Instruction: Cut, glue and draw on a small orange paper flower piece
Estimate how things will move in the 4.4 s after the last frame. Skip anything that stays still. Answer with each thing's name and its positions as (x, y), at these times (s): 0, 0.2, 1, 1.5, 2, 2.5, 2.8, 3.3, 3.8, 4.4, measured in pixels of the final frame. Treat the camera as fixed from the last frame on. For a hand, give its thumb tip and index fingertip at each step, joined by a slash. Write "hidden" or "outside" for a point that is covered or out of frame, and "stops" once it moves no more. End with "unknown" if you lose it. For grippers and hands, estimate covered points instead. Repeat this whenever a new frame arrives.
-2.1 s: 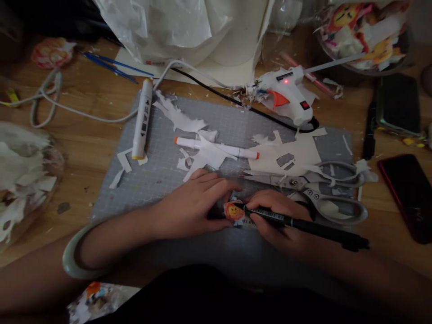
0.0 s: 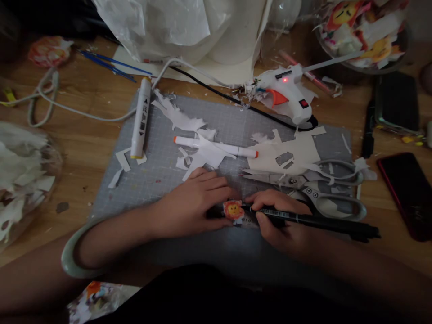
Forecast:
black marker pen: (311, 221) (311, 222) (324, 231) (295, 222) (298, 228) (299, 229) (290, 229) (304, 239) (316, 234) (329, 229)
right hand: (258, 213)/(252, 212) (257, 214)/(253, 212) (258, 214)/(254, 210) (247, 216)/(243, 211) (249, 220)/(244, 216) (249, 224)/(243, 220) (245, 224)/(238, 220) (250, 229)/(244, 228) (256, 230)/(252, 230) (266, 223)/(261, 225)

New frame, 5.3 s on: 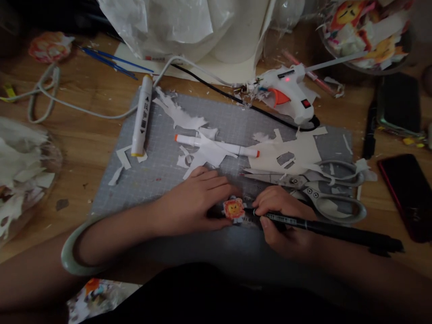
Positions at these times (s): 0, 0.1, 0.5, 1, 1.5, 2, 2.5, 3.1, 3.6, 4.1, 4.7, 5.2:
black marker pen: (323, 229) (323, 229) (316, 228) (309, 221) (306, 225) (301, 233) (306, 233) (305, 233) (311, 233) (323, 231) (322, 229) (318, 231)
right hand: (264, 218)/(258, 219) (263, 218)/(258, 219) (261, 217)/(256, 217) (258, 213)/(253, 211) (253, 215)/(248, 211) (251, 219)/(244, 217) (252, 225)/(245, 223) (250, 226)/(245, 223) (254, 226)/(248, 225) (262, 224)/(257, 226) (266, 223)/(261, 225) (262, 225)/(256, 227)

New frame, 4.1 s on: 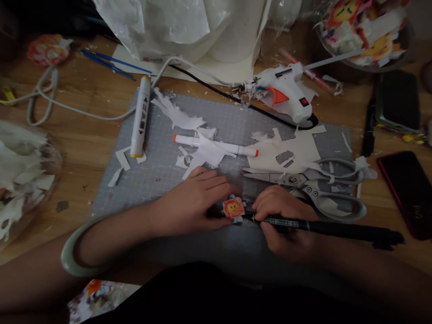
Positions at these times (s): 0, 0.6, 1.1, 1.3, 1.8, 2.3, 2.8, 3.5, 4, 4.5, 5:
black marker pen: (321, 228) (321, 226) (317, 228) (319, 225) (311, 220) (319, 225) (315, 226) (322, 233) (309, 232) (308, 240) (301, 240)
right hand: (261, 222)/(256, 224) (264, 221)/(260, 223) (261, 223)/(255, 225) (262, 214)/(256, 215) (259, 209)/(252, 209) (263, 215)/(258, 217) (261, 220)/(257, 223) (261, 224)/(257, 226) (256, 225)/(250, 225) (252, 224)/(247, 226) (250, 226)/(243, 227)

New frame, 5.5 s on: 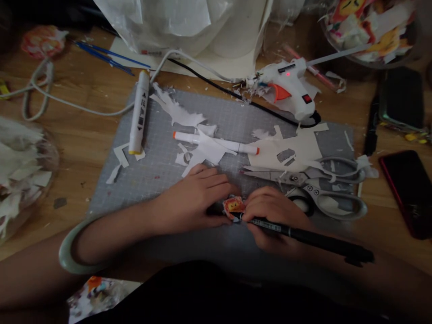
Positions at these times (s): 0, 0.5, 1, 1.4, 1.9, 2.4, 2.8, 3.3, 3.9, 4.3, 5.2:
black marker pen: (301, 236) (304, 237) (295, 233) (295, 234) (296, 232) (303, 232) (302, 227) (307, 223) (316, 222) (320, 223) (320, 223)
right hand: (250, 224)/(245, 223) (248, 225)/(243, 223) (247, 222)/(240, 220) (245, 221)/(240, 218) (246, 218)/(241, 216) (249, 219)/(244, 216) (250, 214)/(246, 212) (254, 213)/(250, 210) (260, 211)/(255, 211) (261, 210)/(256, 210) (263, 212)/(258, 214)

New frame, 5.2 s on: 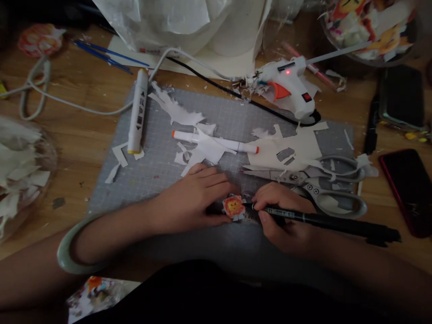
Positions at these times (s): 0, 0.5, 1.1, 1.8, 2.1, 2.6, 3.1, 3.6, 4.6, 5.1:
small orange paper flower: (234, 206) (234, 206) (234, 206) (234, 204) (232, 195) (221, 193) (246, 208) outside hidden hidden
black marker pen: (320, 221) (325, 222) (328, 223) (333, 228) (332, 248) (251, 233) stops
left hand: (234, 220)/(236, 200) (234, 220)/(237, 200) (234, 219)/(237, 199) (229, 212)/(240, 195) (223, 204)/(238, 189) (212, 197)/(222, 187) (233, 215)/(251, 198) (219, 195)/(230, 172) (215, 189)/(231, 178) (215, 190)/(230, 179)
right hand: (262, 211)/(257, 213) (265, 216)/(260, 218) (266, 217)/(262, 220) (266, 221)/(263, 224) (265, 224)/(257, 225) (263, 215)/(244, 207) (259, 221)/(245, 207) outside/(420, 82) unknown

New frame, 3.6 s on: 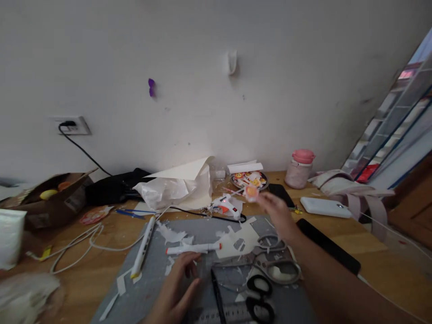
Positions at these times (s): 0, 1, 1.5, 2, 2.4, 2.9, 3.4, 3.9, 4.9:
red-edged smartphone: (331, 246) (331, 246) (331, 246) (321, 245) (316, 237) (317, 237) (312, 239) stops
left hand: (195, 277)/(200, 258) (193, 273)/(201, 261) (193, 275)/(201, 263) (193, 276)/(199, 264) (196, 276)/(203, 265) (199, 277)/(204, 266) (201, 275)/(203, 266) (201, 276)/(203, 269) (201, 277)/(206, 270)

